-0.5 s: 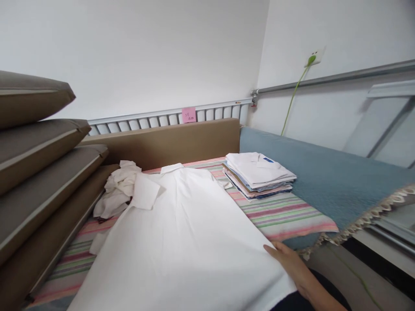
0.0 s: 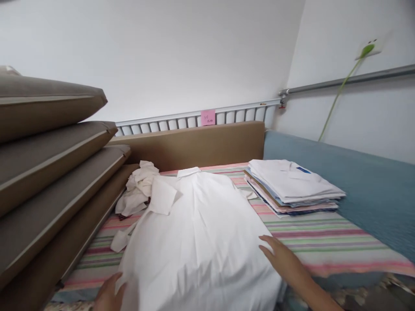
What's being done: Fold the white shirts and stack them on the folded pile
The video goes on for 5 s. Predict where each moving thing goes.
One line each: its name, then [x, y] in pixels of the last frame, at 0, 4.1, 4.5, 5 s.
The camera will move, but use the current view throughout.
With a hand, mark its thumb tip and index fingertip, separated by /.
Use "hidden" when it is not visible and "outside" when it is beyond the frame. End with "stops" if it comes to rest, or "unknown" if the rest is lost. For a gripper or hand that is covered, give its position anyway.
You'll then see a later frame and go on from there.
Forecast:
white short-sleeved collared shirt: [198, 235] [198, 203] [194, 202] [197, 208]
left hand: [127, 274]/[127, 266] [174, 212]/[173, 205] [185, 193]/[186, 191] [176, 183]/[173, 180]
right hand: [262, 245]/[258, 238] [220, 172]/[220, 172] [207, 185]/[207, 181] [213, 180]/[214, 176]

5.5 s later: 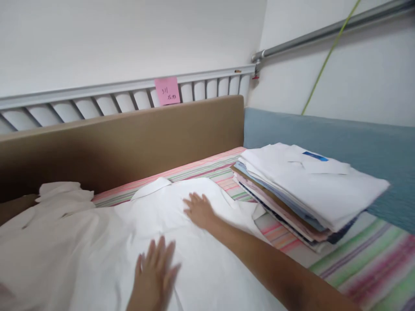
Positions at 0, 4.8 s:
white short-sleeved collared shirt: [172, 251] outside
right hand: [186, 210]/[185, 200] outside/[206, 285]

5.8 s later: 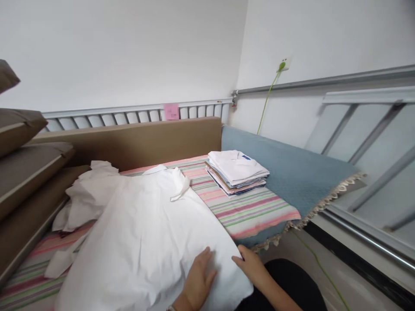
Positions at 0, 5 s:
white short-sleeved collared shirt: [152, 238] [152, 214]
left hand: [210, 270]/[213, 251] [177, 226]/[177, 227]
right hand: [234, 253]/[237, 256] [185, 223]/[180, 223]

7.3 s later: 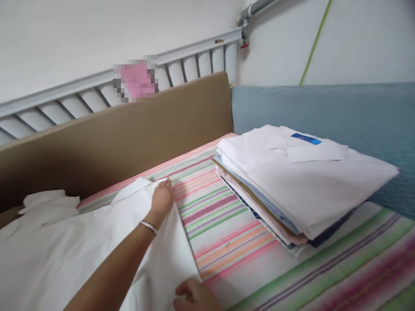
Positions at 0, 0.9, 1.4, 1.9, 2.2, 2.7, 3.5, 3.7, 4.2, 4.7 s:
white short-sleeved collared shirt: [113, 255] [116, 251] [114, 247] [116, 253] [115, 266] [107, 302] [118, 301] outside outside [112, 310]
left hand: [173, 188]/[172, 181] [166, 182]/[165, 180] [164, 180]/[164, 180] [165, 179]/[166, 178] [181, 197]/[171, 189] [118, 229]/[112, 225] [116, 268]/[106, 268] [113, 275]/[93, 269] [117, 301]/[113, 292] [177, 208]/[169, 197]

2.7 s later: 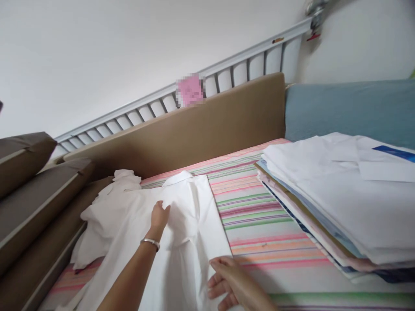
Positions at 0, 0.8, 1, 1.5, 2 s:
white short-sleeved collared shirt: [165, 246] [169, 251] [169, 261] [169, 260] [168, 254]
left hand: [170, 204]/[166, 200] [169, 229]/[162, 227] [168, 232]/[155, 225] [171, 250]/[166, 244] [216, 200]/[209, 190]

